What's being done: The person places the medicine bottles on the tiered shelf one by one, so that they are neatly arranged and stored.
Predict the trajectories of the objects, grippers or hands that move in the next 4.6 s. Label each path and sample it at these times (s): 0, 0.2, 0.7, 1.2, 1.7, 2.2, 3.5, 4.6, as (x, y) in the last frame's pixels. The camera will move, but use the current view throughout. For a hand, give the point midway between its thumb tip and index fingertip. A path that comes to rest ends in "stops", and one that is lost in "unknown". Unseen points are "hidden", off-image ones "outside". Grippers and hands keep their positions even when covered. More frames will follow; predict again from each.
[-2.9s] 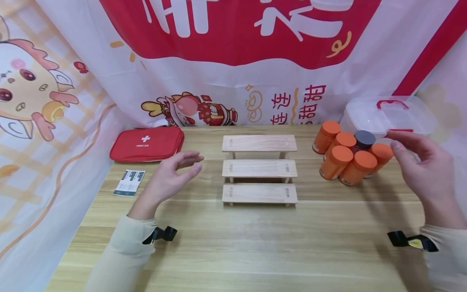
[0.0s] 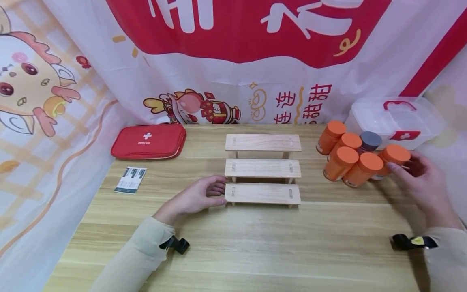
orange medicine bottle: (390, 159) (398, 159) (407, 154) (418, 151) (414, 147) (398, 142) (327, 131) (281, 130)
right hand: (389, 155) (397, 153) (414, 145) (424, 137) (418, 132) (402, 127) (329, 121) (281, 122)

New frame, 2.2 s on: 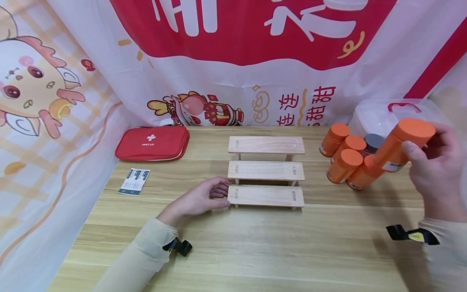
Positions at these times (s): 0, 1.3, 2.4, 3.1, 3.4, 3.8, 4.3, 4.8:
orange medicine bottle: (404, 144) (331, 133) (285, 132) (268, 129) (261, 129) (254, 129) (250, 129) (248, 128)
right hand: (407, 129) (332, 123) (284, 124) (268, 123) (261, 122) (253, 121) (248, 121) (246, 121)

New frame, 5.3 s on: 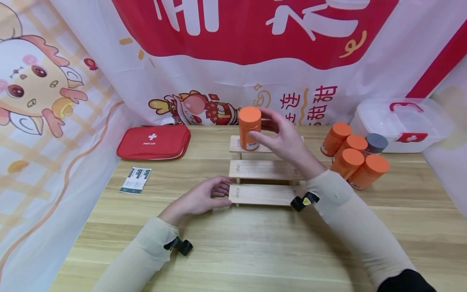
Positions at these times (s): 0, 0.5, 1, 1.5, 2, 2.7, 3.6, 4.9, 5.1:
right hand: (249, 121) (262, 126) (284, 129) (307, 137) (330, 146) (365, 154) (386, 161) (370, 169) (372, 168)

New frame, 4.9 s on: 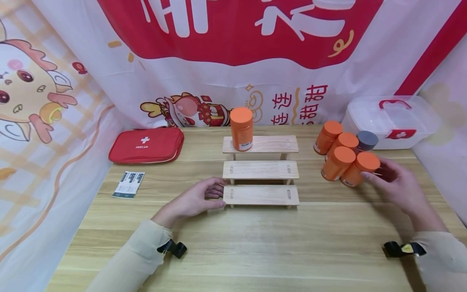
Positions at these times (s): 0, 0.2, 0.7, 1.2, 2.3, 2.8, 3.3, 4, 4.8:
orange medicine bottle: (360, 169) (362, 169) (366, 170) (372, 170) (366, 156) (351, 148) (332, 139) (302, 131) (281, 128)
right hand: (362, 166) (363, 165) (368, 165) (372, 164) (369, 147) (355, 138) (335, 129) (305, 121) (280, 120)

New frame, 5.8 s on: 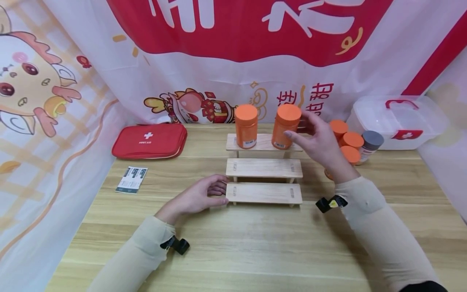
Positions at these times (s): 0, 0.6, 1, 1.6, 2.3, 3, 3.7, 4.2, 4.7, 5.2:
right hand: (284, 121) (283, 123) (283, 123) (300, 127) (344, 142) (357, 157) (347, 158) stops

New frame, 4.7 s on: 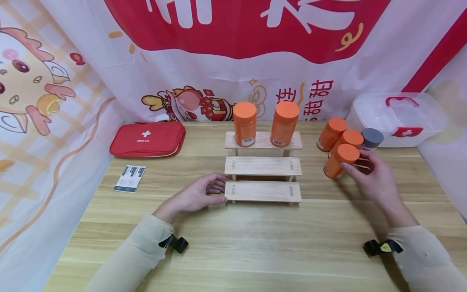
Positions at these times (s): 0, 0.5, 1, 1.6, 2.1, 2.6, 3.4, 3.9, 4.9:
orange medicine bottle: (341, 161) (344, 162) (345, 162) (347, 162) (346, 162) (339, 160) (313, 157) (285, 156) (252, 154)
right hand: (342, 156) (344, 156) (345, 156) (348, 156) (347, 156) (340, 154) (315, 152) (289, 152) (255, 149)

